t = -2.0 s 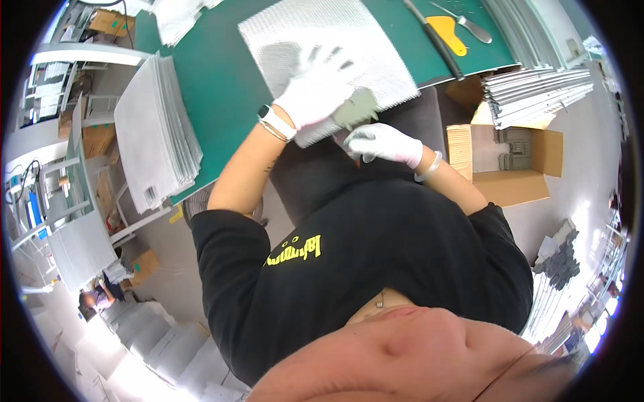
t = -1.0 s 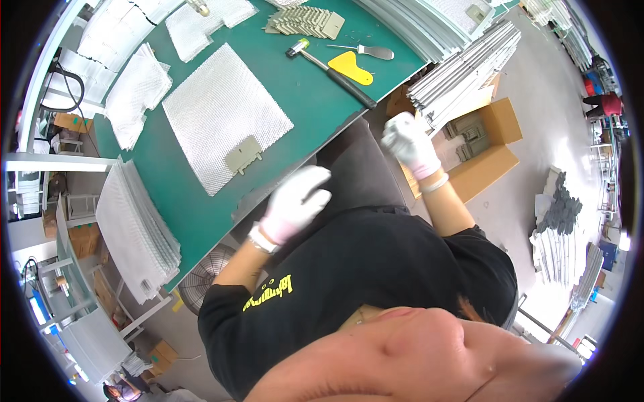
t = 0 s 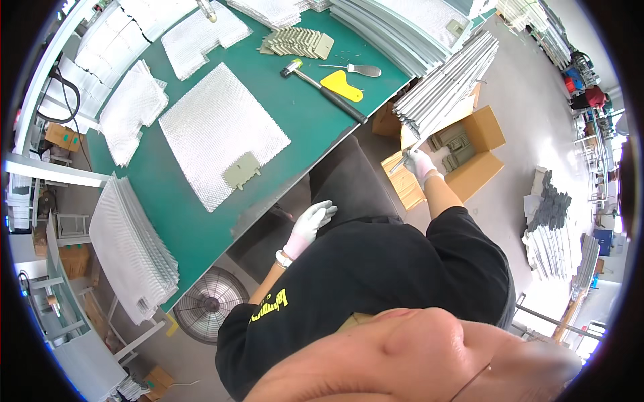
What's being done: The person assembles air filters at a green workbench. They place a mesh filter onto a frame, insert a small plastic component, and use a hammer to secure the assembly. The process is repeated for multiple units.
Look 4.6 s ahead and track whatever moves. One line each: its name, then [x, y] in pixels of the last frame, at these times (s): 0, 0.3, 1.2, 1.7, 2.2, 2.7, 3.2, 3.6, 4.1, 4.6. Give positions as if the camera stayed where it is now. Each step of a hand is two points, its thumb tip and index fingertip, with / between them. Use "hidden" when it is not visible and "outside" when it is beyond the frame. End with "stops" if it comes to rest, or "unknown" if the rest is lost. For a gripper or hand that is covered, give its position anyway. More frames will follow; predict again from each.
silver mesh filter sheet: [223, 133] [223, 133] [223, 133] [223, 133] [223, 133] [223, 133] [223, 133] [215, 132] [214, 122] [207, 149]
olive plastic latch: [240, 171] [240, 171] [240, 171] [240, 171] [240, 171] [240, 171] [240, 171] [248, 159] [261, 167] [266, 197]
aluminium filter frame strip: [406, 159] [422, 158] [380, 155] [327, 178] [336, 174] [335, 174] [347, 158] [337, 163] [351, 178] [354, 202]
left hand: [323, 208]/[329, 202] [341, 217]/[339, 199] [198, 240]/[226, 225] [288, 211]/[303, 200] [303, 138]/[301, 124] [277, 122]/[285, 115] [275, 176]/[270, 162] [201, 200]/[199, 179] [211, 211]/[185, 197] [208, 249]/[201, 234]
right hand: [407, 150]/[405, 151] [431, 143]/[425, 141] [402, 30]/[398, 40] [284, 139]/[282, 149] [326, 166]/[316, 144] [323, 165]/[313, 145] [284, 122]/[281, 119] [292, 124]/[280, 118] [314, 132]/[297, 117] [325, 156]/[305, 137]

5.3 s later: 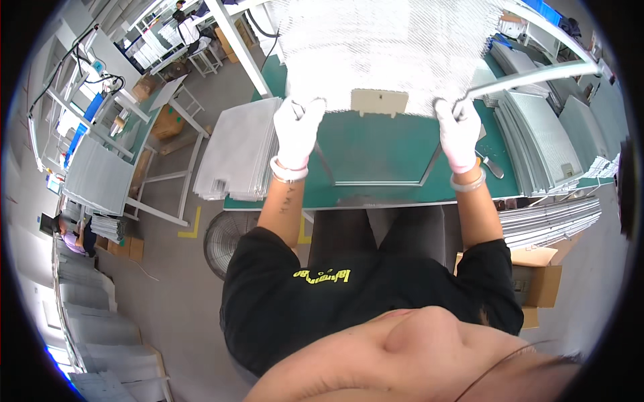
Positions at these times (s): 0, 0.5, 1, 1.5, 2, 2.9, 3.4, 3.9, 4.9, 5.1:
silver mesh filter sheet: [384, 45] [376, 71] [383, 105] [381, 134] [385, 190] [392, 231] [385, 167] [390, 227] [379, 165] [369, 141]
olive plastic latch: [379, 102] [382, 144] [378, 149] [377, 164] [374, 141] [384, 161] [367, 135] [376, 169] [355, 126] [360, 140]
aluminium filter frame strip: [435, 159] [447, 137] [442, 155] [444, 142] [439, 161] [449, 190] [427, 141] [443, 194] [420, 138] [445, 119]
left hand: [319, 101]/[315, 99] [339, 153]/[338, 142] [327, 133]/[327, 128] [333, 156]/[331, 137] [314, 213]/[334, 211] [381, 185]/[384, 181] [328, 196]/[322, 195] [349, 215]/[362, 198] [329, 174]/[329, 164] [306, 140]/[306, 132]
right hand: [439, 100]/[453, 119] [430, 143]/[428, 129] [447, 118]/[452, 123] [438, 137]/[438, 126] [479, 174]/[476, 186] [482, 232]/[485, 221] [481, 167]/[475, 174] [469, 276]/[463, 256] [467, 157]/[460, 144] [459, 137]/[450, 123]

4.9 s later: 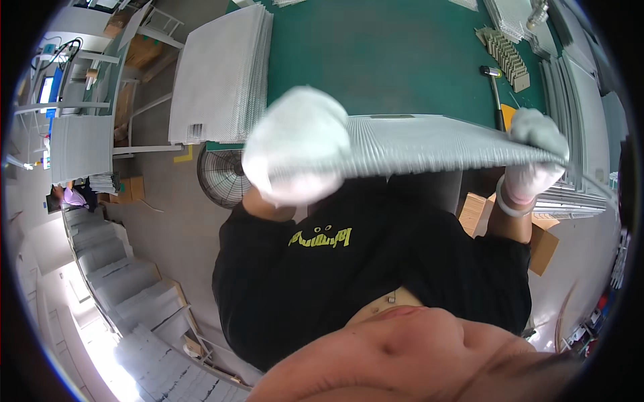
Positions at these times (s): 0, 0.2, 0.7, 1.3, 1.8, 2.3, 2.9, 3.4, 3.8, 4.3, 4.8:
silver mesh filter sheet: [413, 146] [400, 101] [402, 199] [400, 196] [394, 141] [403, 97] [404, 55] [408, 64] [408, 59] [408, 64] [406, 77]
olive plastic latch: [392, 117] [392, 120] [391, 124] [380, 120] [377, 105] [387, 108] [397, 110] [400, 112] [403, 114] [408, 117] [403, 120]
aluminium filter frame strip: [488, 130] [542, 135] [476, 164] [471, 148] [472, 117] [546, 108] [492, 78] [491, 92] [496, 87] [499, 95] [497, 110]
left hand: [332, 177]/[333, 150] [290, 108]/[291, 86] [350, 171]/[358, 154] [327, 136]/[331, 122] [325, 177]/[312, 158] [304, 96]/[305, 86] [310, 34]/[302, 36] [314, 48]/[314, 40] [312, 27]/[308, 23] [311, 35]/[305, 25] [323, 45]/[321, 23]
right hand: [533, 166]/[525, 133] [537, 143]/[524, 103] [494, 247]/[497, 226] [494, 237]/[501, 217] [518, 171]/[507, 139] [515, 96]/[505, 75] [506, 36]/outside [493, 48]/[491, 39] [497, 52]/[520, 15] [518, 69]/[511, 29] [495, 60]/[460, 20]

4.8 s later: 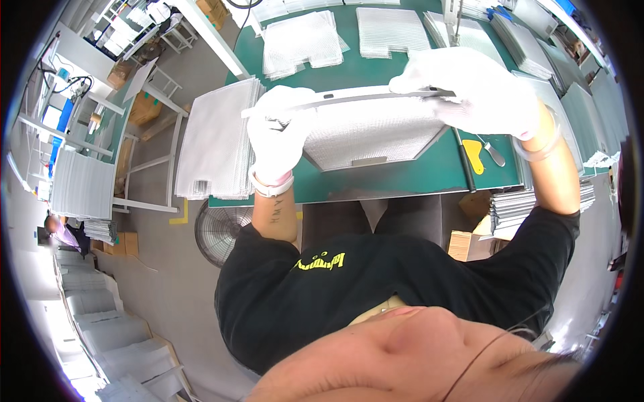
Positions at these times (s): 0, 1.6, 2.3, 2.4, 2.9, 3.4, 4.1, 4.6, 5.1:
silver mesh filter sheet: [367, 129] [356, 125] [319, 102] [317, 95] [342, 95] [340, 95] [343, 102] [347, 97] [343, 96]
olive plastic latch: [368, 161] [358, 163] [320, 118] [316, 113] [295, 90] [296, 91] [295, 94] [296, 91] [296, 88]
aluminium filter frame strip: [438, 137] [428, 137] [306, 89] [314, 81] [350, 70] [347, 72] [346, 80] [349, 74] [344, 70]
black-handled mallet: [463, 151] [463, 151] [463, 143] [469, 143] [537, 110] [500, 125] [462, 150] [459, 143] [459, 143]
left hand: [308, 112]/[306, 96] [291, 93]/[275, 75] [415, 113]/[441, 107] [417, 114]/[441, 108] [431, 109]/[435, 84] [427, 109]/[425, 91] [438, 116]/[427, 106] [441, 104]/[428, 102] [443, 102]/[434, 98]
right hand: [430, 100]/[400, 79] [380, 88]/[344, 73] [466, 166]/[470, 148] [469, 167]/[475, 145] [531, 166]/[536, 128] [510, 167]/[507, 135] [474, 167]/[469, 139] unknown

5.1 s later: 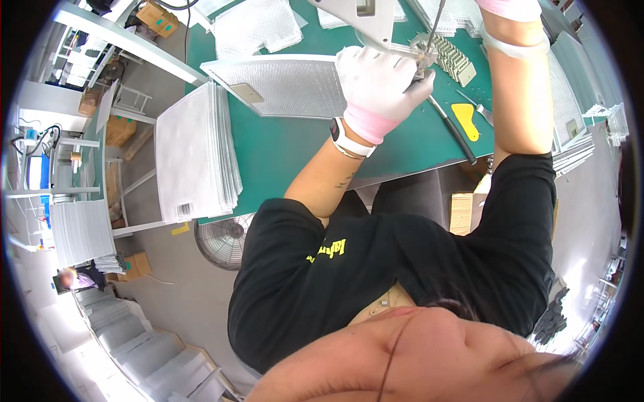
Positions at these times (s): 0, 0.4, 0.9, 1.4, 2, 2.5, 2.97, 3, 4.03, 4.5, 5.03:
silver mesh filter sheet: [302, 88] [300, 89] [294, 97] [291, 95] [324, 168] [411, 201] [412, 204] [412, 204] [417, 212] stops
olive plastic latch: [247, 93] [246, 92] [251, 89] [247, 97] [278, 131] hidden hidden hidden hidden hidden hidden
aluminium filter frame strip: [297, 58] [286, 58] [240, 88] [270, 66] [362, 137] [422, 169] [424, 183] [423, 183] [430, 195] stops
power screwdriver with grey screw feeder: [392, 18] [377, 17] [346, 36] [371, 26] [387, 51] [393, 92] [384, 104] [380, 107] [398, 107] [372, 121] [383, 114]
left hand: [423, 73]/[411, 71] [423, 80]/[417, 69] [417, 84]/[414, 69] [417, 93]/[407, 87] [304, 170]/[287, 154] [392, 177]/[382, 170] [396, 190]/[388, 175] [395, 190]/[388, 174] [402, 194]/[407, 169] [401, 197]/[403, 172] [396, 196]/[397, 170]

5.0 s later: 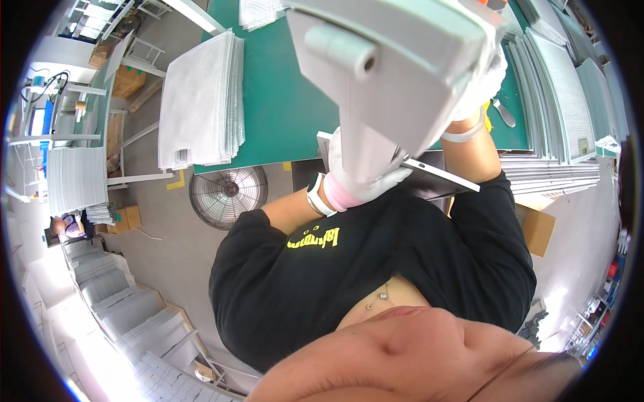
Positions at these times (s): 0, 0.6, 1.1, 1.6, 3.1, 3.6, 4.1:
silver mesh filter sheet: [423, 185] [422, 191] [407, 180] [372, 124] [369, 134] [368, 117] [438, 109]
olive plastic latch: hidden hidden hidden [358, 61] [361, 64] [362, 57] [512, 89]
aluminium filter frame strip: [438, 172] [437, 186] [428, 155] [420, 113] [422, 103] [422, 119] [428, 75]
black-handled mallet: [464, 104] [464, 104] [464, 104] [464, 104] [337, 77] [406, 49] [437, 59]
power screwdriver with grey screw feeder: [402, 75] [428, 74] [406, 45] hidden hidden hidden hidden
left hand: [401, 168]/[407, 140] [403, 179]/[413, 157] [394, 156]/[398, 135] [350, 63]/[342, 40] [334, 192]/[340, 188] [326, 182]/[334, 175] [341, 147]/[349, 129]
right hand: [474, 34]/[439, 15] [501, 81]/[483, 52] [522, 14]/outside unknown

